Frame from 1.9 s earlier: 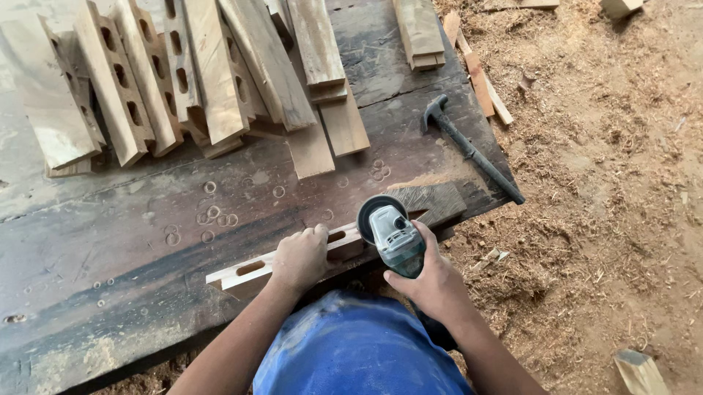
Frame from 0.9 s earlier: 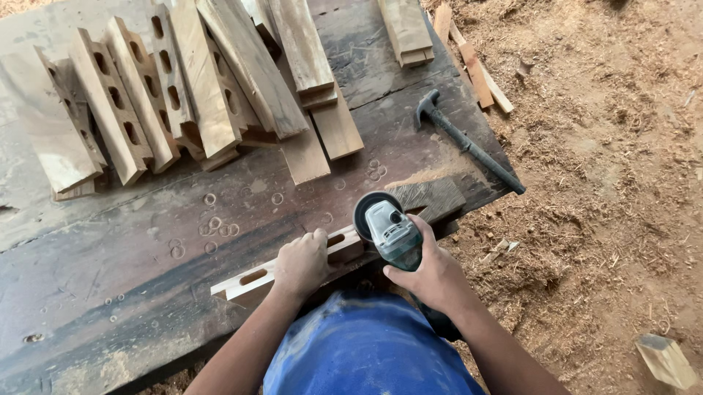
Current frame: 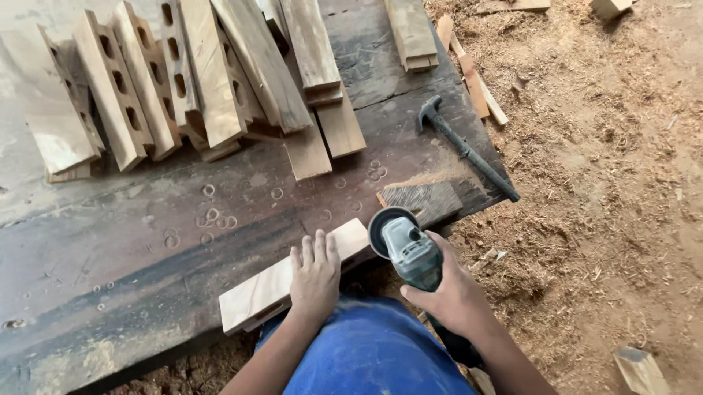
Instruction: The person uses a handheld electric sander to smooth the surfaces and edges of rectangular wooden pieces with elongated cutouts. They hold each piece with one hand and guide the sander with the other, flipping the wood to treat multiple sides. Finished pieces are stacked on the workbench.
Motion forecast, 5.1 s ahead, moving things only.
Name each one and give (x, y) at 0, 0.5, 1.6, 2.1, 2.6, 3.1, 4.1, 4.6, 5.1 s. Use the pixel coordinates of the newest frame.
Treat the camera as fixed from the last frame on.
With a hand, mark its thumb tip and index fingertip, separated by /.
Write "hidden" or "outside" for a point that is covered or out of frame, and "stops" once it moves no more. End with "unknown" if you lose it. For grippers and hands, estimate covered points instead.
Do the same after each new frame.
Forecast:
teal handheld electric sander: (421, 269) (415, 271) (423, 268) (434, 264) (440, 278) (413, 267) (408, 266) (408, 265) (425, 262)
slotted rectangular wooden piece: (294, 276) (295, 278) (297, 276) (297, 276) (290, 262) (288, 276) stops
left hand: (329, 269)/(327, 235) (330, 269)/(328, 237) (329, 269)/(330, 234) (328, 268)/(329, 234) (344, 255)/(322, 220) (342, 264)/(332, 239) (347, 270)/(331, 238) (347, 269)/(333, 239) (339, 265)/(330, 232)
right hand: (403, 292)/(435, 232) (400, 296)/(424, 233) (410, 293)/(435, 230) (416, 287)/(446, 233) (421, 296)/(450, 246) (397, 294)/(427, 230) (393, 293)/(418, 228) (394, 290)/(417, 226) (407, 284)/(439, 230)

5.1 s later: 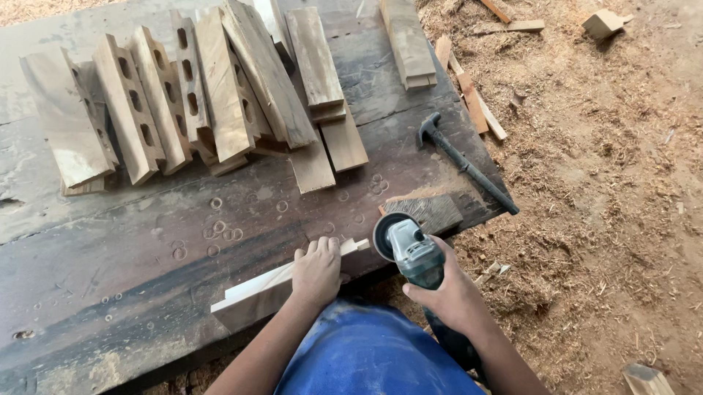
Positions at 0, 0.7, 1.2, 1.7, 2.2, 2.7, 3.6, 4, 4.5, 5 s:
teal handheld electric sander: (423, 270) (409, 270) (407, 270) (422, 267) (430, 296) (404, 289) (395, 275) (417, 314) (464, 336) (468, 331)
slotted rectangular wooden piece: (290, 282) (299, 293) (300, 295) (301, 296) (292, 273) (287, 271) (285, 271) (291, 267) (298, 294) (273, 266)
left hand: (338, 275)/(330, 242) (342, 265)/(332, 239) (339, 273)/(332, 239) (340, 269)/(333, 237) (337, 281)/(321, 229) (330, 281)/(316, 230) (331, 283)/(316, 232) (334, 281)/(317, 229) (338, 297)/(340, 263) (246, 264)/(241, 262)
right hand: (406, 292)/(436, 239) (396, 295)/(422, 236) (396, 297)/(418, 235) (413, 294)/(438, 238) (446, 292)/(414, 307) (412, 280)/(387, 288) (403, 263)/(380, 277) (425, 306)/(393, 303) (473, 341)/(444, 324) (481, 340)/(447, 327)

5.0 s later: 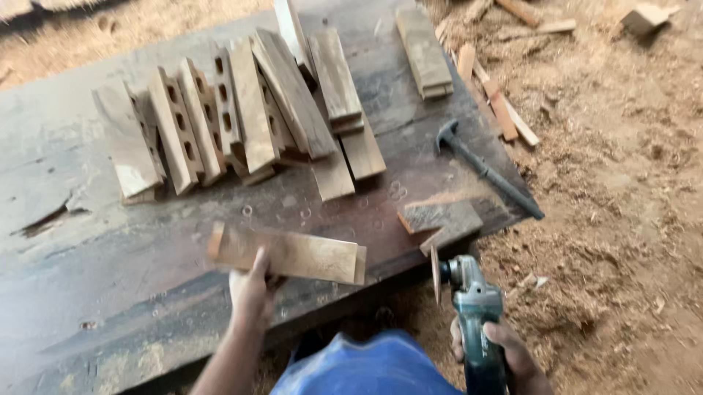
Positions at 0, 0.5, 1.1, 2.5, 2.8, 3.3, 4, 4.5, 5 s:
teal handheld electric sander: (478, 318) (457, 304) (402, 282) (386, 268) (385, 269) (400, 268) (420, 271) (398, 283) (397, 283)
slotted rectangular wooden piece: (288, 255) (293, 266) (286, 280) (285, 275) (284, 274) (285, 275) (295, 288) stops
left hand: (262, 252)/(258, 251) (333, 278)/(322, 230) (327, 274)/(326, 257) (337, 272)/(326, 256) (337, 274)/(326, 256) (337, 274)/(325, 256) (334, 287)/(332, 248) (335, 275)/(329, 242) (333, 277)/(329, 241)
right hand: (489, 326)/(458, 315) (465, 311)/(441, 297) (384, 303)/(419, 243) (369, 290)/(403, 234) (368, 289)/(400, 235) (380, 287)/(414, 238) (402, 297)/(438, 244) (384, 307)/(413, 245) (384, 309)/(412, 247)

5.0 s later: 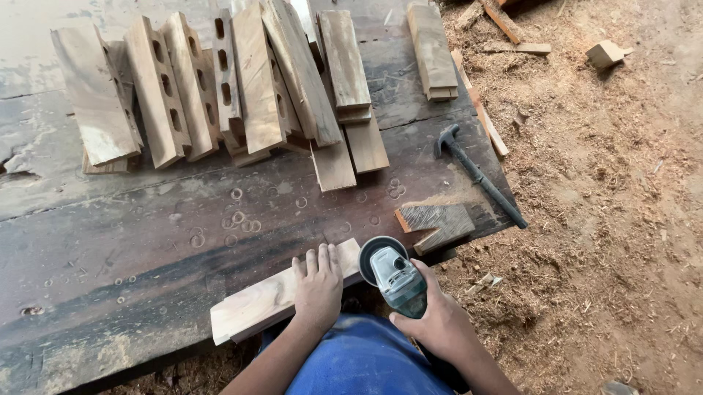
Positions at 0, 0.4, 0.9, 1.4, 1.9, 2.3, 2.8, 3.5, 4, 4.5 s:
teal handheld electric sander: (405, 295) (404, 293) (410, 293) (411, 292) (429, 299) (411, 286) (401, 272) (399, 272) (399, 270) (408, 269)
slotted rectangular wooden piece: (289, 293) (288, 292) (288, 291) (288, 293) (287, 274) (287, 287) (285, 284) stops
left hand: (330, 282)/(328, 245) (330, 283)/(328, 244) (330, 281)/(328, 244) (328, 284)/(328, 243) (342, 277)/(323, 230) (333, 273)/(328, 242) stops
right hand: (393, 321)/(420, 260) (393, 318)/(419, 256) (398, 318)/(422, 258) (398, 317)/(423, 258) (412, 317)/(439, 269) (395, 309)/(426, 249) (388, 297)/(416, 239) (388, 299)/(414, 240) (388, 298)/(415, 239) (395, 292)/(422, 237)

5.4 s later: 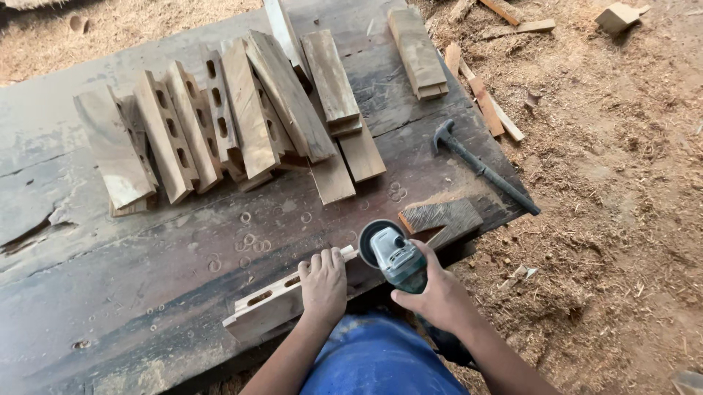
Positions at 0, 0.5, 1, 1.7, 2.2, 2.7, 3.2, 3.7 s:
teal handheld electric sander: (405, 270) (417, 271) (420, 283) (406, 287) (410, 288) (408, 278) (416, 284) (426, 275)
slotted rectangular wooden piece: (292, 292) (298, 296) (304, 301) stops
right hand: (396, 297)/(419, 240) (406, 295)/(430, 242) (409, 310)/(436, 252) (397, 314)/(419, 253) (404, 317)/(423, 257) (400, 307)/(421, 247) (411, 312)/(428, 253) (415, 302)/(434, 252)

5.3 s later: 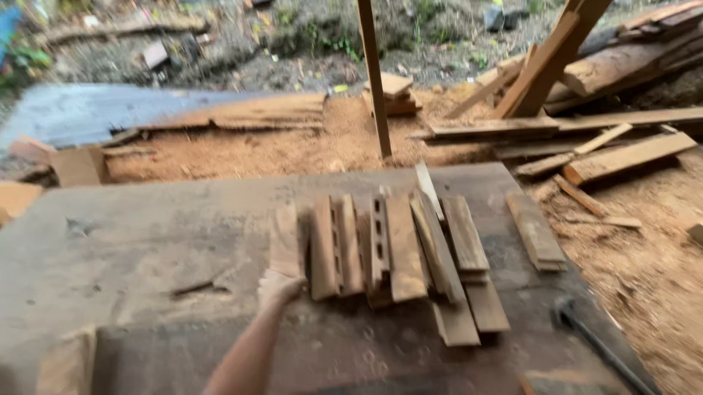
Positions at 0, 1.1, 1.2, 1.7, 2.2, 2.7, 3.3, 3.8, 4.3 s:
slotted rectangular wooden piece: (286, 248) outside outside outside outside (461, 393) (464, 394) outside outside
left hand: (301, 282)/(272, 279) outside/(425, 379) outside/(400, 379) outside (356, 393)/(398, 392) (356, 392)/(394, 389) outside outside outside

